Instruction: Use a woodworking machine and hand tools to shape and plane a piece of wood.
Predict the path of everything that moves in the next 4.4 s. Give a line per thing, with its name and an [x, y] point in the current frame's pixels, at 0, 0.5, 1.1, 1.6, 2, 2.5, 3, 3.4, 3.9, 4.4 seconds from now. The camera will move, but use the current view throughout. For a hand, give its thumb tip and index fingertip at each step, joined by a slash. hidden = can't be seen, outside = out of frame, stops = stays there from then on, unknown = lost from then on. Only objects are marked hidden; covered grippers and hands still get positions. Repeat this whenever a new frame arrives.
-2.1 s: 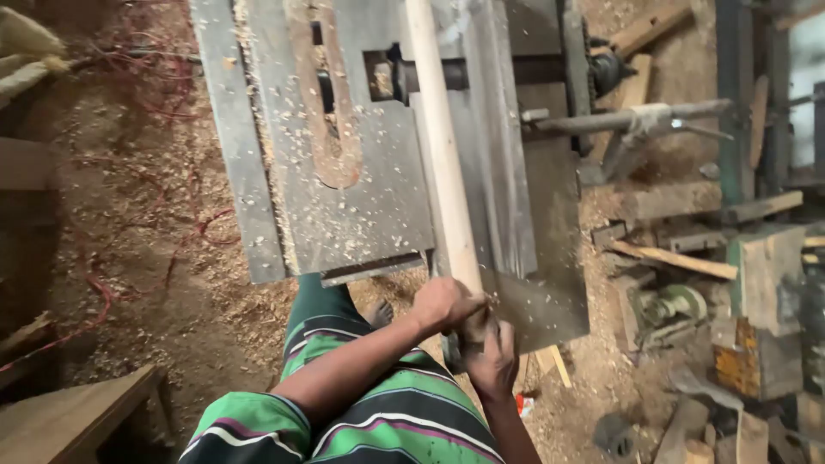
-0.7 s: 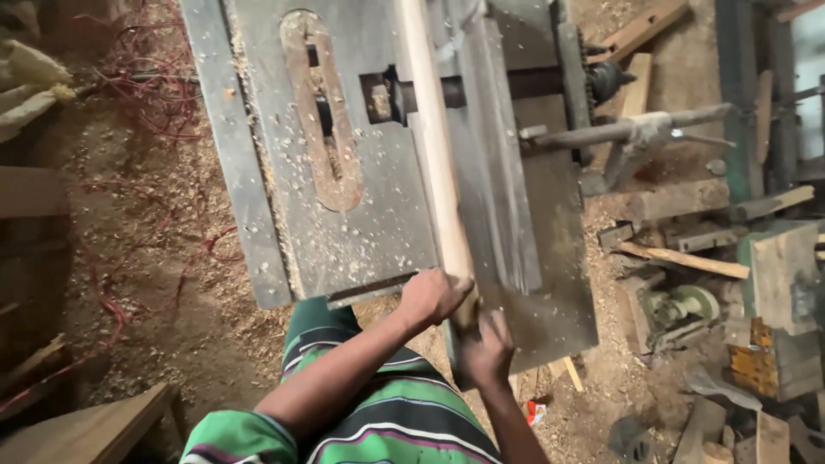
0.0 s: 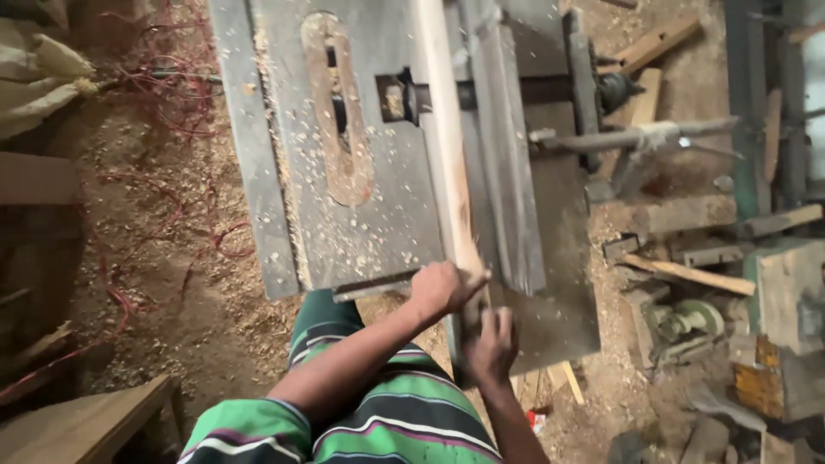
long pale wooden stick: [450, 148] [440, 127] [441, 174] [441, 114] [452, 125] [439, 166] [446, 96] [440, 198] [444, 69] [440, 193]
left hand: [484, 273]/[450, 286] [456, 259]/[430, 282] [487, 296]/[457, 311] [449, 267]/[428, 289] [464, 254]/[435, 279] [469, 301]/[450, 321] [439, 255]/[421, 283] [480, 318]/[456, 340] [428, 274]/[409, 298] [480, 309]/[453, 329]
right hand: [472, 323]/[483, 313] [459, 276]/[470, 258] [472, 352]/[479, 335] [453, 249]/[470, 226] [464, 263]/[477, 241] [459, 336]/[469, 317] [449, 214]/[465, 189] [467, 366]/[477, 349] [442, 171]/[462, 148] [459, 362]/[474, 350]

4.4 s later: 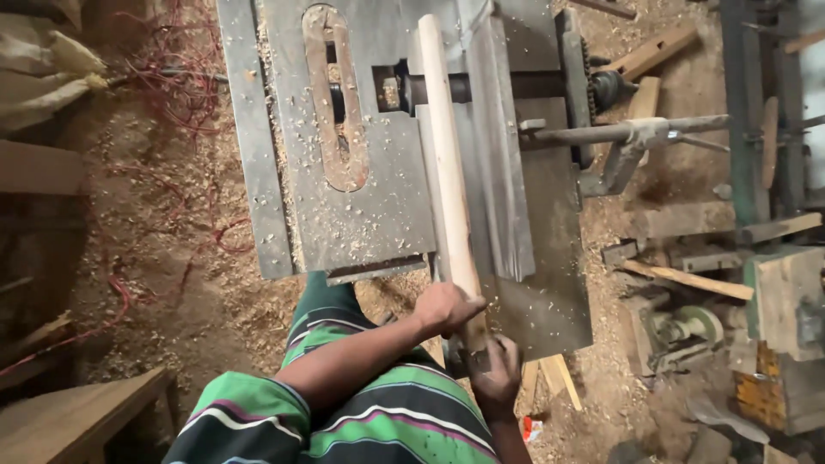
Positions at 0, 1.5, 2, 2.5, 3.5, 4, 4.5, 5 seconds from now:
long pale wooden stick: [450, 180] [447, 94] [454, 161] [451, 98] [454, 106] [456, 143] [455, 116] [442, 133]
left hand: [487, 293]/[460, 315] [438, 259]/[419, 287] [489, 289]/[454, 307] [437, 250]/[419, 277] [450, 276]/[432, 296] [487, 263]/[452, 274] [458, 258]/[434, 278] [465, 273]/[433, 287]
right hand: [466, 346]/[481, 334] [453, 198]/[467, 180] [468, 335]/[478, 325] [453, 215]/[466, 195] [463, 264]/[476, 241] [467, 287]/[486, 259] [461, 264]/[479, 240] [463, 300]/[475, 285]

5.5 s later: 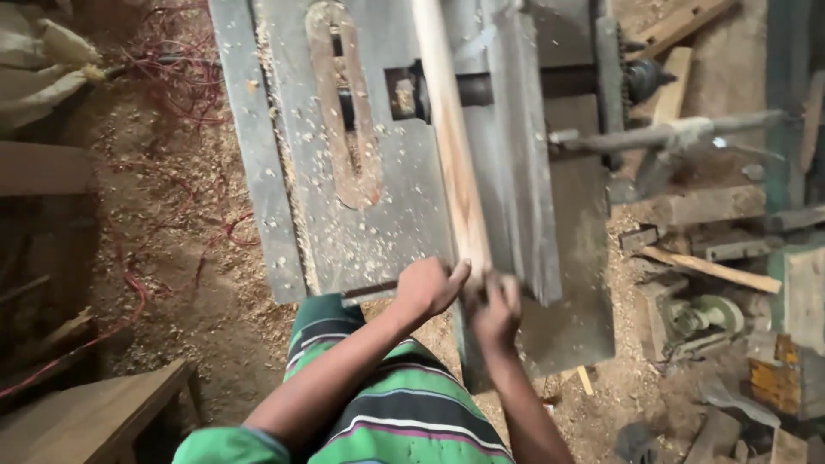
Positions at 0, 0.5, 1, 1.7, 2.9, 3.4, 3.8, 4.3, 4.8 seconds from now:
long pale wooden stick: [451, 135] [467, 134] [450, 136] [460, 171] [449, 194] [455, 83] [448, 191] [457, 118] [458, 185]
left hand: [468, 263]/[446, 284] [489, 260]/[454, 275] [461, 271]/[438, 292] [503, 306]/[471, 325] [491, 324]/[469, 344] [438, 262]/[420, 288] [492, 319]/[467, 330] [459, 268]/[437, 287] [501, 302]/[461, 311]
right hand: [473, 285]/[489, 264] [489, 282]/[495, 266] [467, 285]/[480, 273] [485, 356]/[492, 340] [476, 373]/[491, 353] [453, 173]/[473, 145] [478, 365]/[486, 346] [469, 227]/[479, 218] [480, 355]/[488, 344]

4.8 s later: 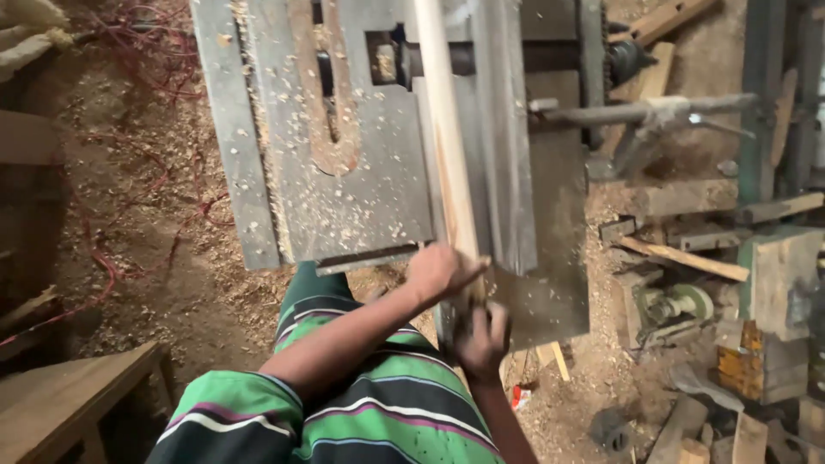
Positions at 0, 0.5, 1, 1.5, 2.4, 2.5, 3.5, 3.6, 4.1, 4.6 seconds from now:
long pale wooden stick: [447, 144] [441, 92] [446, 126] [443, 123] [432, 162] [434, 136] [432, 166] [429, 149] [446, 63] [424, 159]
left hand: [487, 263]/[447, 275] [436, 240]/[418, 267] [480, 247]/[442, 263] [452, 250]/[427, 272] [464, 291]/[445, 311] [449, 268]/[429, 289] [468, 306]/[443, 325] [459, 280]/[439, 295] [435, 221]/[417, 243] [461, 293]/[436, 319]
right hand: [466, 314]/[474, 303] [446, 222]/[463, 197] [467, 285]/[473, 261] [457, 267]/[465, 247] [452, 339]/[466, 321] [446, 298]/[459, 281] [455, 346]/[464, 333] [462, 321]/[465, 307] [448, 179]/[464, 157] [449, 342]/[454, 328]

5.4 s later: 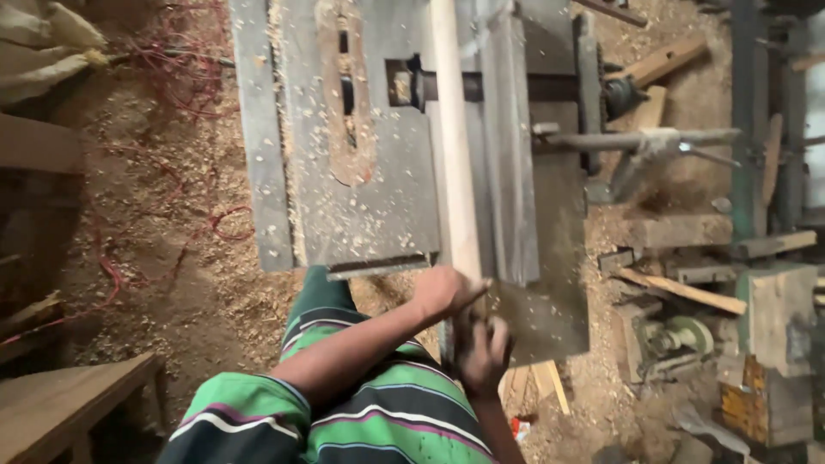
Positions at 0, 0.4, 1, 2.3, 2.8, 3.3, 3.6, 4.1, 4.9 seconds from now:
long pale wooden stick: [455, 152] [449, 139] [459, 134] [461, 85] [442, 171] [456, 78] [438, 159] [450, 105] [441, 159]
left hand: [489, 284]/[454, 298] [463, 268]/[434, 289] [471, 235]/[442, 252] [432, 230]/[416, 253] [468, 291]/[448, 299] [430, 228]/[413, 251] [478, 276]/[440, 287] [443, 227]/[423, 254] [459, 284]/[432, 298]
right hand: [469, 331]/[479, 313] [456, 297]/[468, 282] [471, 260]/[473, 257] [456, 181]/[473, 165] [463, 333]/[468, 319] [455, 163]/[466, 149] [455, 337]/[462, 322] [454, 211]/[466, 199] [451, 328]/[463, 312]

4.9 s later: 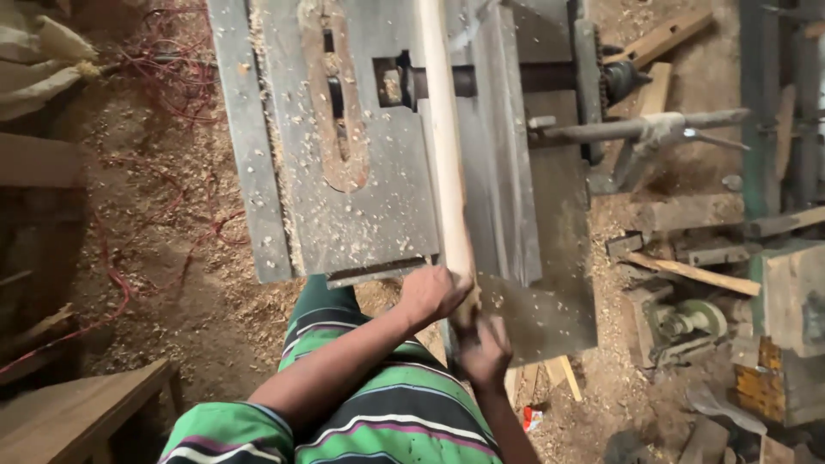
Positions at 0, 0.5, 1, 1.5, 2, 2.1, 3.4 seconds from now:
long pale wooden stick: [447, 152] [457, 56] [438, 167] [448, 54] [445, 167] [447, 143] [451, 99]
left hand: [469, 280]/[442, 294] [436, 234]/[417, 255] [478, 302]/[465, 306] [435, 241]/[417, 258] [477, 307]/[455, 315] [466, 279]/[443, 295] [441, 248]/[419, 277]
right hand: [463, 324]/[474, 308] [455, 153]/[470, 135] [468, 346]/[479, 330] [454, 160]/[472, 149] [464, 343]/[474, 327] [459, 303]/[471, 289] [450, 170]/[462, 149]

